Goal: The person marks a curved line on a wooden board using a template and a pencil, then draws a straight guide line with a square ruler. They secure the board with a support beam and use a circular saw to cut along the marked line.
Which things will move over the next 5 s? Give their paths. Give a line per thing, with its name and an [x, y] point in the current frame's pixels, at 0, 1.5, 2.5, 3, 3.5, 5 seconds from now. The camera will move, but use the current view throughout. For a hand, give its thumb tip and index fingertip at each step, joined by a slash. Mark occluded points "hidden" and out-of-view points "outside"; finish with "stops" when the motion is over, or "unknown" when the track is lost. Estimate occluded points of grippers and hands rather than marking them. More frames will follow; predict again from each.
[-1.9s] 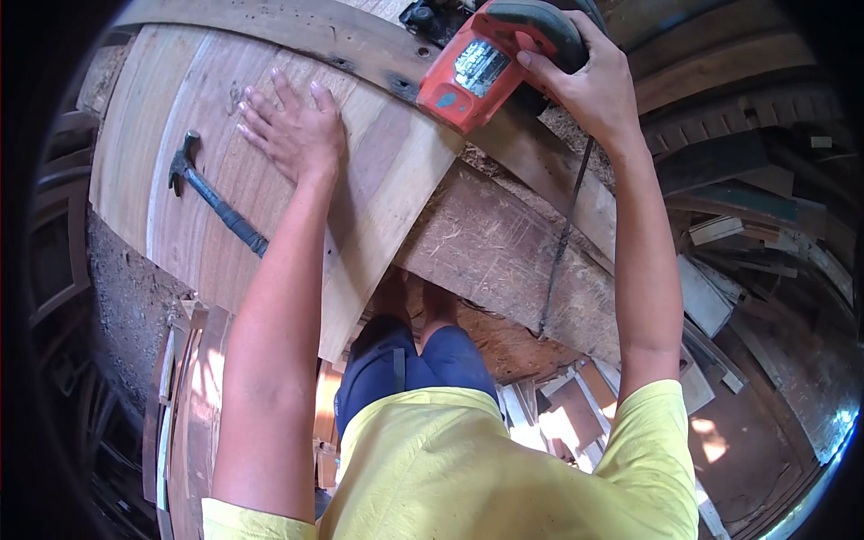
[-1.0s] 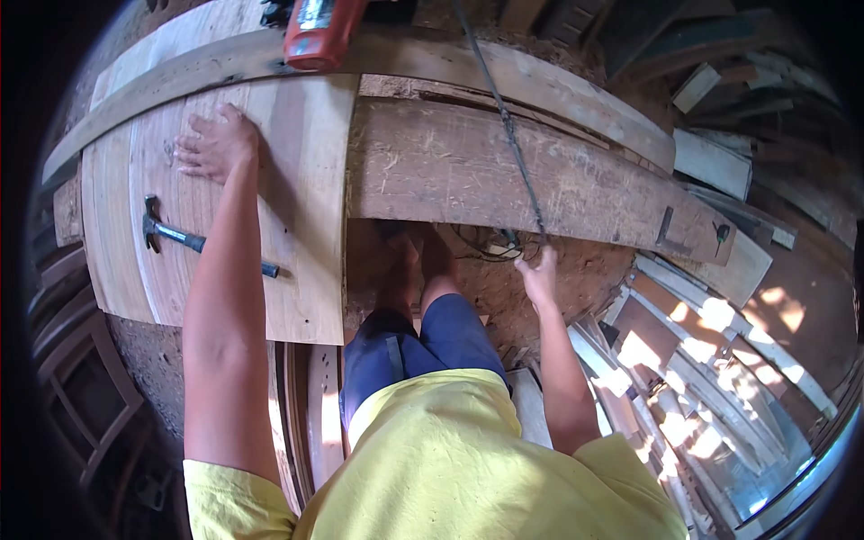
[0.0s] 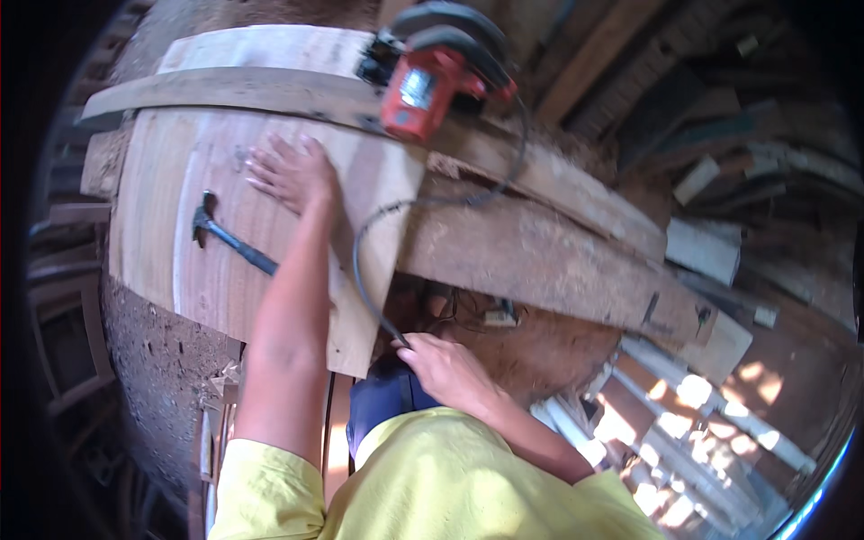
red circular saw: [432, 78] [498, 96] [444, 80] [422, 69] [413, 66] [298, 52]
black power cord: [394, 207] [491, 223] stops
left hand: [306, 136]/[269, 133] [300, 147]/[265, 138] [220, 160]/[189, 166] [227, 138]/[201, 144] [230, 136]/[200, 144] [246, 138]/[216, 140]
right hand: [414, 359]/[409, 349] [528, 113]/[527, 92] [487, 93]/[462, 65] [473, 77]/[446, 51] [461, 72]/[438, 50] [339, 42]/[331, 38]

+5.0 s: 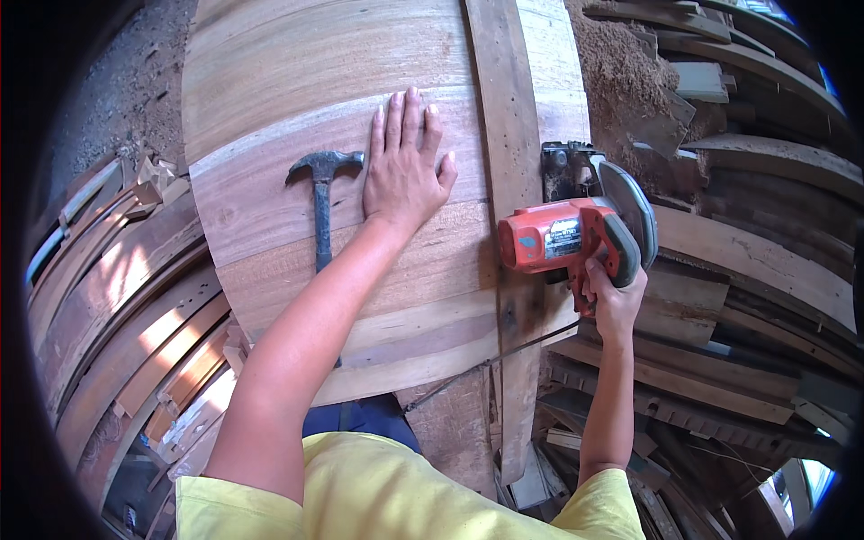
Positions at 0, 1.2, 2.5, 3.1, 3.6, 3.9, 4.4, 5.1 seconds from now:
red circular saw: [581, 229] [574, 145] [553, 32] [546, 8] outside outside outside [586, 26]
left hand: [448, 154]/[433, 104] [453, 163]/[436, 110] [457, 170]/[438, 120] unknown
right hand: [592, 262]/[596, 252] [592, 171]/[595, 168] [576, 48]/[579, 46] [566, 20]/[569, 16] outside outside outside [610, 45]/[619, 31]

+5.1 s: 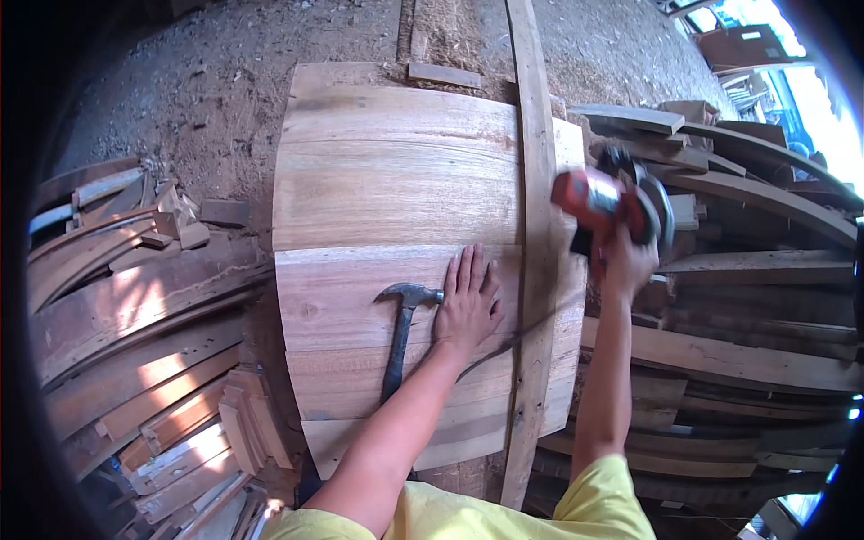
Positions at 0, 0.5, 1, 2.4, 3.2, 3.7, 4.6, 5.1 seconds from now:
red circular saw: [610, 202] outside outside hidden hidden hidden hidden hidden
long wooden guide plank: [539, 263] [539, 263] [539, 263] [539, 263] [539, 263] [539, 263] [608, 513] [595, 492]
left hand: [502, 300]/[492, 262] [490, 282]/[489, 245] [471, 453]/[490, 443] outside [425, 518]/[451, 517] [401, 445]/[423, 429] [464, 437]/[474, 410] [573, 367]/[574, 363]
right hand: [624, 220]/[633, 208] outside outside [350, 462]/[355, 465] [392, 521]/[399, 515] [474, 494]/[497, 489] outside/[587, 537] outside

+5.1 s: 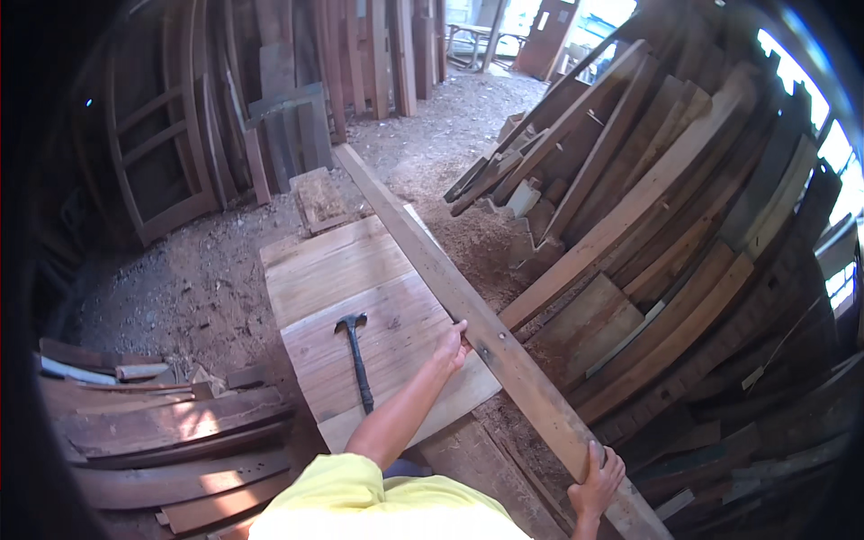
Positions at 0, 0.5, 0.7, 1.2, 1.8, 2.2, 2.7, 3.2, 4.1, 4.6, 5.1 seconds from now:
claw hammer: [358, 360] [358, 360] [358, 360] [358, 360] [355, 360] [433, 395] [546, 537] outside stops
long wooden guide plank: [489, 337] [626, 251] [672, 251] [718, 343] [658, 381] stops
pale wooden board panel: [375, 324] [375, 324] [375, 324] [375, 324] [375, 324] [375, 324] [375, 324] [402, 326] [380, 332] [382, 335] [383, 362]
left hand: [463, 314]/[470, 316] [623, 268]/[623, 257] [667, 282]/[668, 274] [607, 407]/[612, 391] [366, 404]/[348, 397] [437, 435]/[425, 434] [455, 468]/[449, 457] [329, 409]/[319, 413] [321, 382]/[319, 390] [307, 412]/[316, 422] [304, 398]/[314, 407]
right hand: [586, 478]/[596, 443] [589, 429]/[627, 412] [575, 420]/[615, 406] [553, 438]/[587, 444] [543, 448]/[560, 442] [495, 475]/[495, 467] [541, 524]/[547, 522] outside [364, 459]/[395, 458] [367, 461]/[391, 462] [383, 503]/[405, 496]

